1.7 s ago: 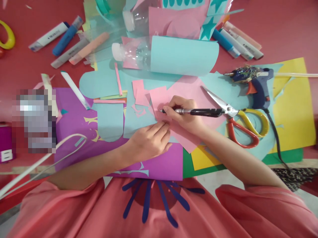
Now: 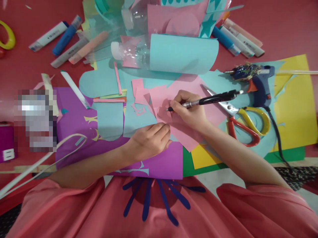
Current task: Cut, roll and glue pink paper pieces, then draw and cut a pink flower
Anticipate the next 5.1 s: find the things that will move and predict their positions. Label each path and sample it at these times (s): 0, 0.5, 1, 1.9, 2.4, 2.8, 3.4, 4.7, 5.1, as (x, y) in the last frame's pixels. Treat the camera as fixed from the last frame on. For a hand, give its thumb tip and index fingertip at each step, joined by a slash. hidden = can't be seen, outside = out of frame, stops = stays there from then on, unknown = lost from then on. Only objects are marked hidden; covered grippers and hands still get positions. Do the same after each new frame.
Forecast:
black pen: (204, 101) (195, 107) (196, 106) (202, 102) (205, 100) (197, 108) (205, 103) (210, 103) (210, 104)
pink paper strip: (161, 106) (161, 106) (161, 106) (161, 106) (161, 106) (161, 106) (161, 106) (161, 106) (165, 96)
left hand: (171, 138)/(169, 131) (170, 138)/(169, 131) (170, 138)/(169, 130) (170, 138)/(169, 131) (170, 137)/(169, 131) (171, 138)/(169, 131) (170, 137)/(168, 131) (169, 136)/(169, 131) (166, 128)/(169, 121)
right hand: (170, 103)/(180, 110) (165, 103)/(176, 110) (167, 101)/(178, 108) (171, 101)/(182, 107) (172, 104)/(185, 108) (164, 110)/(178, 115) (169, 108)/(183, 113) (174, 101)/(187, 109) (175, 98)/(179, 102)

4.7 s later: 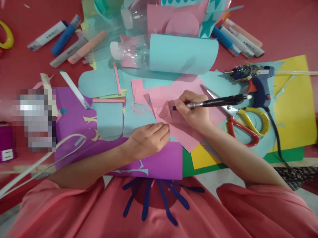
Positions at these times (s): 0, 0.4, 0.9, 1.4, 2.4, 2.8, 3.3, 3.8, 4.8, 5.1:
black pen: (210, 103) (210, 105) (199, 110) (199, 110) (197, 112) (194, 114) (196, 113) (195, 113) (197, 107) (204, 101)
pink paper strip: (161, 106) (165, 97) stops
left hand: (169, 136)/(169, 131) (166, 128)/(169, 121) (166, 128)/(167, 123) (166, 128)/(165, 126) (166, 129)/(160, 131) (164, 128)/(159, 132) (156, 113)/(159, 109) (154, 114)/(161, 110) (158, 119)/(160, 110) (159, 120)/(160, 110)
right hand: (173, 101)/(186, 109) (175, 99)/(178, 103) (168, 106)/(177, 112) (167, 107)/(176, 112) (165, 111)/(175, 116) (164, 115)/(174, 118) (165, 115)/(174, 118) (166, 118)/(174, 122) (171, 122)/(180, 122) (172, 112)/(180, 115)

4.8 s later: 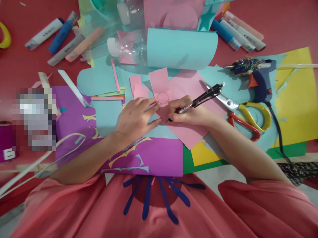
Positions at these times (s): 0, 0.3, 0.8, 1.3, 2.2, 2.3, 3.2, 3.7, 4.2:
black pen: (196, 103) (203, 96) (208, 98) (207, 98) (210, 95) (210, 95) (210, 99) (210, 97) (207, 102)
right hand: (170, 118)/(179, 118) (171, 108)/(179, 112) (175, 99)/(182, 104) (174, 98)/(182, 103) (179, 103)/(187, 107) (178, 105)/(187, 108) (175, 100)/(187, 106) (177, 103)/(185, 108) (176, 108)/(185, 112)

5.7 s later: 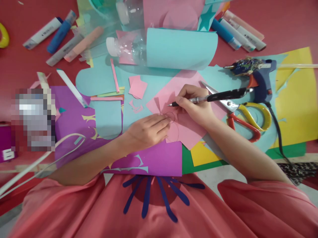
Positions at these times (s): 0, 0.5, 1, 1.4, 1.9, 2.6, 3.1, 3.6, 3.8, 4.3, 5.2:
black pen: (209, 99) (202, 102) (199, 101) (200, 99) (200, 102) (198, 101) (199, 100) (198, 101) (196, 102) (196, 101) (201, 98)
right hand: (174, 99)/(182, 105) (166, 105)/(180, 112) (167, 105)/(182, 111) (166, 104)/(180, 111) (164, 103)/(177, 110) (164, 103)/(177, 109) (165, 103)/(177, 108) (164, 98)/(174, 103) (164, 98)/(174, 104) (163, 95)/(174, 100) (167, 95)/(176, 103)

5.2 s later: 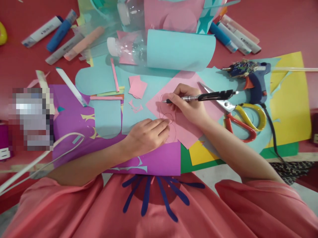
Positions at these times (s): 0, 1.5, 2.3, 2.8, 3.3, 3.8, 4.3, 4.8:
black pen: (200, 98) (206, 100) (214, 95) (207, 97) (206, 98) (206, 96) (210, 94) (209, 94)
pink paper strip: (168, 118) (165, 113) (166, 120) (167, 126) (166, 126) (167, 127) (165, 124) (165, 124)
left hand: (168, 132)/(168, 128) (166, 129)/(167, 123) (167, 131)/(168, 128) (169, 136)/(169, 118) (170, 137)/(169, 117) stops
right hand: (166, 95)/(176, 103) (172, 101)/(184, 107) (176, 92)/(185, 101) (173, 95)/(183, 102) (171, 96)/(184, 102) (173, 97)/(185, 103) (174, 96)/(184, 103) (172, 97)/(184, 103)

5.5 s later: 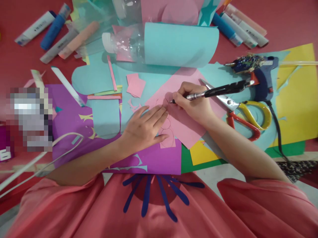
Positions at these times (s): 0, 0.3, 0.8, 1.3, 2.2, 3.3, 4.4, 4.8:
black pen: (211, 93) (210, 89) (209, 94) (210, 92) (208, 93) (180, 115) (190, 108) (176, 113)
pink paper strip: (165, 123) (165, 123) (164, 121) (164, 121) (164, 121) (162, 118) (158, 108) hidden
left hand: (167, 133)/(168, 114) (168, 133)/(168, 113) (166, 129)/(166, 110) (166, 129)/(166, 110) (166, 130)/(167, 111) (165, 127)/(165, 110) (153, 109)/(150, 84) unknown
right hand: (173, 97)/(185, 102) (174, 100)/(186, 104) (171, 95)/(183, 102) (171, 96)/(185, 103) (171, 99)/(184, 105) (163, 100)/(160, 97) (172, 94)/(176, 82) (176, 92)/(165, 90)

